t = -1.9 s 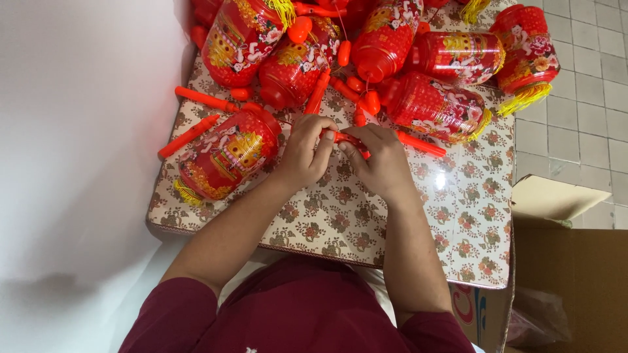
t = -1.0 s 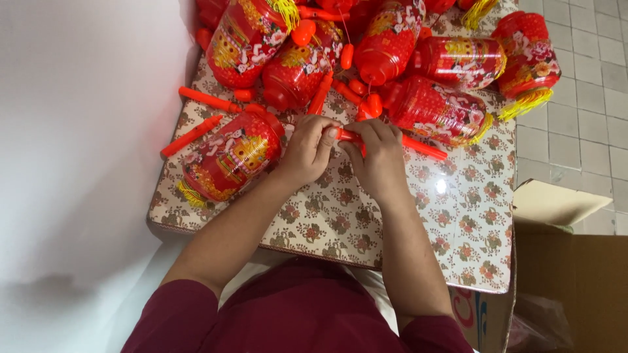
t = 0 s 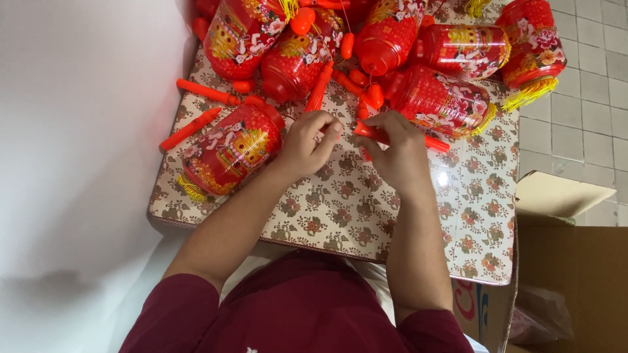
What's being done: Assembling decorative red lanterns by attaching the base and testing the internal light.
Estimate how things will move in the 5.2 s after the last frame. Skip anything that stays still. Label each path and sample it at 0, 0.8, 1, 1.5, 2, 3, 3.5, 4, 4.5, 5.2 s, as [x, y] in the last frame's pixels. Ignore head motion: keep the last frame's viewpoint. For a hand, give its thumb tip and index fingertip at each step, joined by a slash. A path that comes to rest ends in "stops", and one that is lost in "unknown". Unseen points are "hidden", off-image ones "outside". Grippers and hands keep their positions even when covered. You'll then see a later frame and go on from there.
red plastic handle tube: [378, 134] [364, 129] [369, 129] [381, 130] [379, 136] [378, 125] [358, 131] [381, 120] [394, 114] [377, 155]
blue and silver battery: hidden hidden hidden [340, 148] [337, 136] [351, 120] [349, 127] [348, 134] stops
black and copper battery: hidden hidden [335, 143] [341, 155] [328, 146] [329, 134] [330, 126] [338, 129] stops
left hand: [338, 125]/[339, 132] [337, 131]/[347, 137] [335, 128]/[344, 131] [342, 137]/[351, 138] [330, 121]/[335, 127] [339, 136]/[336, 120] [343, 126]/[342, 118] [340, 133]/[342, 121] [339, 134]/[342, 121] [333, 173]/[340, 164]
right hand: [353, 138]/[362, 124] [355, 132]/[371, 109] [362, 128]/[374, 107] [377, 129]/[390, 108] [381, 127]/[366, 109] [358, 126]/[362, 120] [346, 136]/[352, 128] [369, 118]/[364, 113] [387, 109]/[376, 112] [381, 165]/[384, 151]

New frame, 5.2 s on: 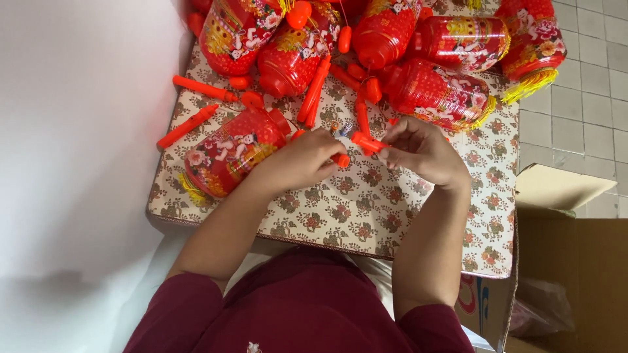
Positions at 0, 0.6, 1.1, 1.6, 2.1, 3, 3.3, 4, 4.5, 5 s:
red plastic handle tube: [378, 148] [381, 147] [385, 144] [373, 147] [372, 161] [369, 159] stops
red plastic handle tip: [339, 160] [339, 142] [338, 142] [339, 142] [331, 154] [331, 150] [330, 150] [332, 147] [335, 146] [338, 152]
left hand: [333, 167]/[341, 158] [339, 148]/[349, 135] [343, 151]/[344, 142] [344, 149]/[342, 143] [334, 165]/[336, 155] [331, 163]/[335, 153] [333, 161]/[335, 152] [334, 158]/[337, 150] [339, 153]/[338, 150] [344, 159]/[341, 154]
right hand: [382, 159]/[384, 144] [377, 159]/[373, 145] [373, 154]/[375, 139] [370, 143]/[371, 154] [351, 168]/[356, 153] [351, 167]/[354, 153] [344, 173]/[352, 156] [348, 156]/[348, 154] [347, 155]/[354, 143] [359, 147]/[357, 160]

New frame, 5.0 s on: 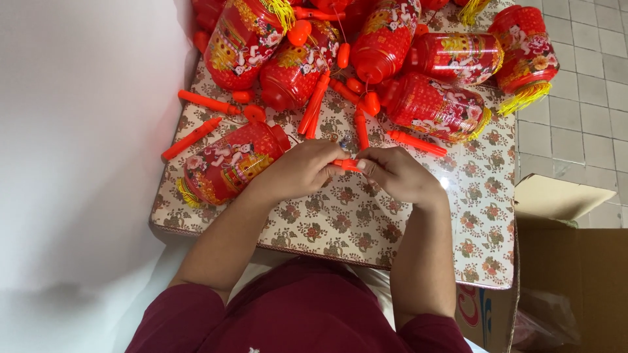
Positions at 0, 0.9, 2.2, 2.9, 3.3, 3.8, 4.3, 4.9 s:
red plastic handle tube: [365, 167] [365, 144] [367, 118] [361, 108] [369, 120] [376, 118] [379, 120] [367, 130]
red plastic handle tip: [338, 164] [324, 153] [329, 147] [324, 142] [329, 148] [336, 146] [338, 142] [332, 152]
small white tissue: hidden hidden [363, 117] [367, 124] [390, 123] [365, 127] [364, 128] [388, 119]
left hand: [343, 170]/[341, 166] [333, 161]/[331, 150] [340, 151]/[336, 142] [335, 146]/[332, 134] [341, 153]/[337, 142] [341, 154]/[341, 144] [340, 150]/[342, 141] [341, 159]/[341, 146]
right hand: [358, 159]/[356, 171] [392, 169]/[388, 165] [366, 123]/[384, 111] [368, 124]/[367, 121] [398, 125]/[385, 122] [368, 125]/[369, 127] [366, 127]/[373, 126] [389, 120]/[395, 114]

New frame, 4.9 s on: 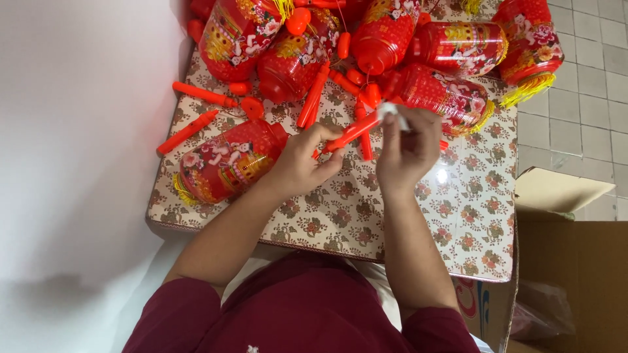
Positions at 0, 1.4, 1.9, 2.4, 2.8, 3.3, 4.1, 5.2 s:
red lantern with yellow tassel: [231, 161] [234, 162] [233, 162] [232, 162] [231, 162] [232, 161] [229, 157] [227, 148]
red plastic handle tube: [367, 124] [376, 109] [373, 109] [372, 113] [370, 114] [371, 116] [369, 107] [378, 120]
small white tissue: [390, 112] [367, 118] [359, 119] [345, 130] [353, 129] [364, 125] [356, 109] [384, 107]
left hand: [341, 153]/[341, 140] [336, 145]/[344, 134] [334, 140]/[344, 132] [328, 134]/[339, 130] [328, 134]/[339, 130] [327, 135]/[339, 131] [343, 145]/[345, 129] [340, 141]/[343, 125]
right hand: [390, 113]/[397, 107] [378, 121]/[370, 117] [372, 122]/[363, 105] [355, 132]/[341, 116] [363, 127]/[353, 108] [373, 123]/[366, 105] [384, 121]/[378, 101] [392, 116]/[401, 96]

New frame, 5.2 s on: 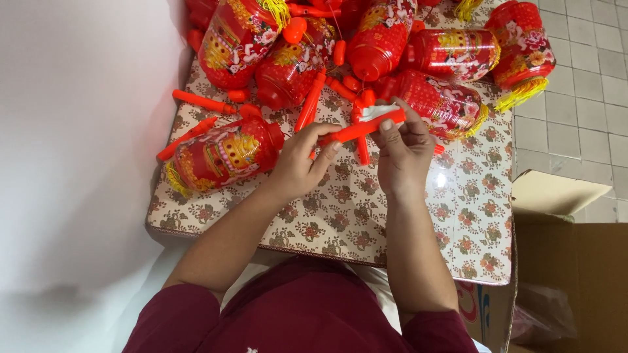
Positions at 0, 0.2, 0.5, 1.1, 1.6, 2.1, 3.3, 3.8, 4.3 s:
red plastic handle tube: [373, 125] [370, 123] [363, 127] [362, 122] [361, 121] [359, 120] [364, 124] [359, 117] [362, 123]
red plastic handle tip: [327, 140] [326, 133] [322, 128] [320, 125] [321, 128] [323, 137] [327, 140] [324, 142] [325, 146]
small white tissue: [379, 112] [389, 111] [385, 117] [361, 108] [360, 106] [349, 113] [363, 106] [341, 116] [344, 119]
left hand: [336, 146]/[339, 130] [331, 138]/[335, 126] [326, 132]/[329, 122] [329, 132]/[329, 129] [329, 134]/[332, 132] [328, 141]/[336, 142] [335, 142]/[339, 135] [336, 139]/[340, 137] [337, 142]/[341, 140]
right hand: [387, 120]/[395, 101] [383, 125]/[403, 101] [387, 122]/[395, 110] [362, 127]/[354, 118] [362, 131]/[351, 117] [365, 132]/[349, 116] [376, 126]/[363, 111] [344, 136]/[338, 123] [347, 135]/[338, 122]

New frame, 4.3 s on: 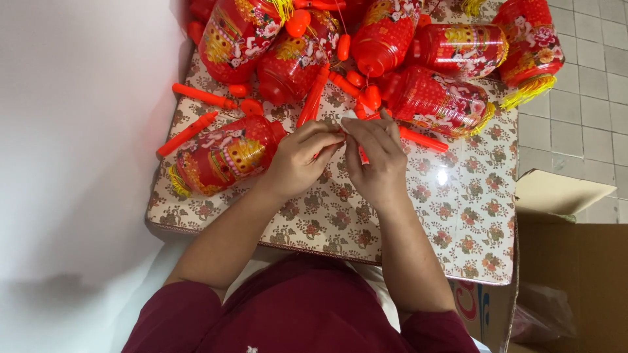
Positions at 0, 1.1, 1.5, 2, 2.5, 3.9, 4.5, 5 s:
red plastic handle tip: [328, 144] [331, 137] [326, 136] [328, 137] [327, 132] stops
left hand: [340, 140]/[345, 139] [338, 137]/[337, 129] [338, 136]/[337, 128] [338, 139]/[342, 136] [338, 136]/[331, 128] [335, 134]/[336, 131] [329, 134]/[335, 140] [330, 134]/[334, 141]
right hand: [351, 134]/[343, 121] [351, 138]/[342, 127] [348, 134]/[341, 125] [351, 134]/[345, 122] [351, 132]/[343, 120] [352, 134]/[344, 121] [351, 131]/[344, 119] [363, 126]/[355, 116]

